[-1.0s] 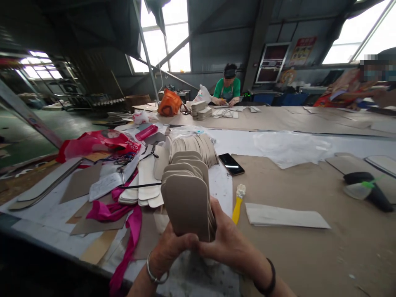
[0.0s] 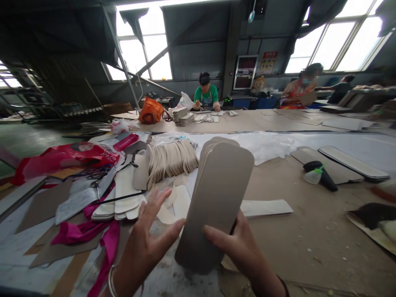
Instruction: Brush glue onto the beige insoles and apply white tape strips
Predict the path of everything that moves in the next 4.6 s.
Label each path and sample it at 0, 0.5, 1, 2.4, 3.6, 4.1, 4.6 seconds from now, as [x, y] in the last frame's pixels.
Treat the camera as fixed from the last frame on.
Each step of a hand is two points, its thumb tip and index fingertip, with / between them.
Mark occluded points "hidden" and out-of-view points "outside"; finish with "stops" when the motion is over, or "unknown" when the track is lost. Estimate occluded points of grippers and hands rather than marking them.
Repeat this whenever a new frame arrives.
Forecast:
thick stack of beige insoles: [215, 205] [190, 222] [205, 231] [210, 254] stops
left hand: [178, 223]/[174, 196] [197, 269]/[191, 225] [204, 278]/[197, 236] [196, 269]/[209, 241] unknown
right hand: [204, 228]/[211, 199] [232, 232]/[220, 193] [199, 251]/[180, 178] outside/[272, 266] outside/[274, 274] outside/[273, 274] outside/[275, 289]

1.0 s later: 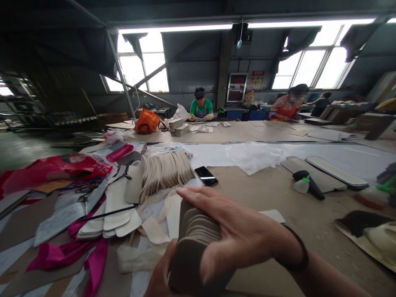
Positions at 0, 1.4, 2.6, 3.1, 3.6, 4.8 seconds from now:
thick stack of beige insoles: [197, 246] [204, 272] stops
left hand: outside/[190, 252] [189, 290]/[203, 257] unknown
right hand: [189, 265]/[173, 192] outside/[265, 281] outside/[268, 290] outside/[267, 291] outside outside/[269, 273]

